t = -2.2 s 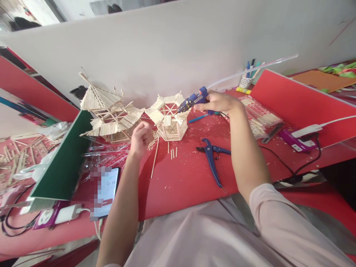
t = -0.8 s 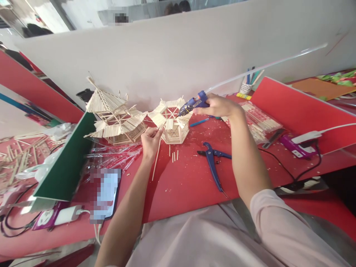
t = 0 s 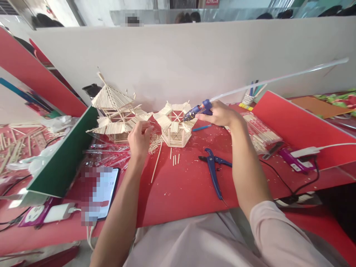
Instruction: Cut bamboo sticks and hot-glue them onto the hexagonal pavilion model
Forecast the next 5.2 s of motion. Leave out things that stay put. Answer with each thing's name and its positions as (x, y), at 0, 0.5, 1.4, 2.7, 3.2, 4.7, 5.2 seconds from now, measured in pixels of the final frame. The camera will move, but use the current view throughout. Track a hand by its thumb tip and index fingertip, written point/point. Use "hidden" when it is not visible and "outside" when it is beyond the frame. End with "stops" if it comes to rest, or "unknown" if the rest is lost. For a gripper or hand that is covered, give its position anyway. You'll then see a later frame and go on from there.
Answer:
short bamboo stick: (171, 154) (171, 154) (171, 154) hidden (169, 138) (162, 167) (162, 167)
short bamboo stick: (174, 160) (174, 160) (174, 160) (174, 160) (174, 160) (180, 148) (179, 129)
left hand: (150, 128)/(151, 127) (154, 132)/(152, 135) (155, 146)/(160, 147) (176, 150)/(175, 151) (167, 133)/(167, 130) (174, 152)/(182, 151) (172, 132)/(176, 136)

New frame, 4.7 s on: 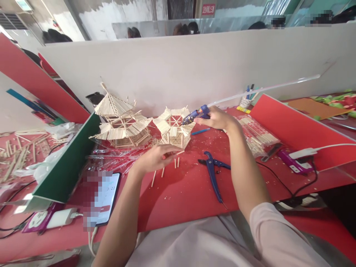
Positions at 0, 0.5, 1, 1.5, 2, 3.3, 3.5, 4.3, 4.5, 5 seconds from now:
short bamboo stick: (179, 152) (178, 133) hidden hidden hidden hidden hidden hidden hidden hidden
left hand: (174, 156)/(181, 154) (171, 136)/(176, 140) (173, 137)/(178, 138) (177, 137)/(180, 138) (177, 137)/(179, 136) (175, 136)/(178, 134) (173, 137)/(174, 133) (174, 138)/(178, 135) (174, 137)/(178, 135) (174, 138)/(175, 133)

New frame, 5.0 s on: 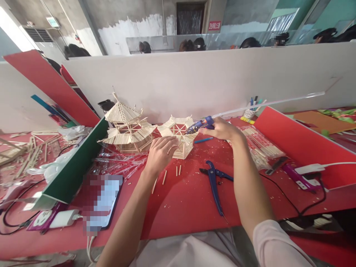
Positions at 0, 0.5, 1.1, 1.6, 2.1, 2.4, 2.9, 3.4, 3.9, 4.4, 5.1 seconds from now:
short bamboo stick: (177, 171) (177, 171) (177, 171) (177, 171) (177, 171) (179, 169) (184, 167) (186, 157) (178, 140) hidden hidden
left hand: (177, 146)/(178, 141) (170, 143)/(173, 138) (170, 147)/(174, 138) (173, 166)/(173, 169) (175, 175)/(176, 168) (168, 168)/(178, 165) (179, 166)/(182, 169) (180, 159)/(185, 160) (171, 146)/(179, 141) (176, 146)/(183, 144) (178, 145)/(182, 144)

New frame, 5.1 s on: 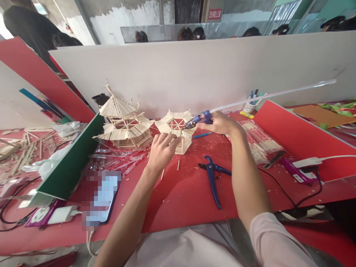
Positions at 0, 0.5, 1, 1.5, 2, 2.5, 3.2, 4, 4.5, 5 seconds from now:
left hand: (176, 140)/(180, 139) (176, 140)/(180, 139) (177, 140)/(178, 135) (178, 141)/(181, 137) (177, 140)/(181, 138) (178, 141)/(182, 138) (177, 140)/(181, 139) (177, 140)/(181, 138) (180, 170)/(187, 159) (177, 169)/(183, 158)
right hand: (196, 126)/(198, 127) (196, 125)/(197, 127) (197, 126)/(197, 126) (196, 126)/(200, 128) (196, 126)/(201, 128) (196, 126)/(200, 129) (196, 126)/(200, 128) (197, 126)/(204, 128) (199, 125)/(206, 127) (199, 125)/(208, 127)

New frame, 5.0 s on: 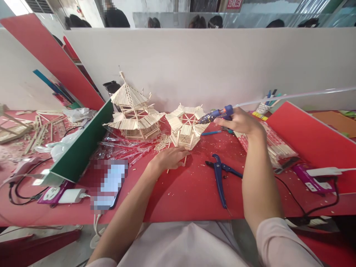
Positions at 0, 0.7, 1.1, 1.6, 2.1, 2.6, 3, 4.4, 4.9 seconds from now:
short bamboo stick: (185, 160) (185, 160) (186, 162) (190, 151) hidden hidden hidden hidden hidden
left hand: (183, 163)/(190, 154) (184, 163)/(192, 160) (184, 163)/(190, 158) (183, 158)/(189, 159) (190, 160)/(191, 159) (192, 160)/(191, 158) (192, 157)/(191, 158) stops
right hand: (213, 120)/(222, 123) (211, 122)/(217, 124) (211, 122)/(218, 124) (212, 122)/(218, 124) (211, 122)/(218, 125) (210, 122)/(217, 125) (209, 122)/(213, 124) stops

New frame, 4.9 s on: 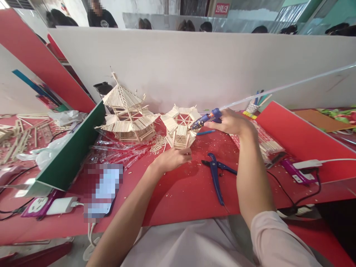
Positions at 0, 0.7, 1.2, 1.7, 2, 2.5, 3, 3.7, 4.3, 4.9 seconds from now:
blue hot glue gun: (206, 119) (206, 119) (209, 117) (209, 116) (209, 116) (209, 115) (209, 115) (210, 115) (211, 112) (224, 114)
short bamboo stick: hidden hidden hidden (189, 141) (187, 135) (189, 133) (189, 133) stops
left hand: (186, 158)/(188, 161) (186, 157)/(190, 159) (189, 155)/(191, 157) (183, 146)/(189, 146) (181, 139)/(187, 140) (185, 136)/(189, 138) (185, 137)/(188, 139) (186, 136)/(188, 137) (178, 131)/(180, 131) (175, 130)/(178, 129)
right hand: (204, 124)/(208, 127) (205, 124)/(213, 126) (206, 124)/(214, 126) (206, 122)/(214, 124) (206, 122)/(212, 124) (206, 121)/(211, 123) (206, 121)/(210, 124) (207, 121)/(214, 123) (207, 119)/(209, 122) (231, 119)/(221, 125)

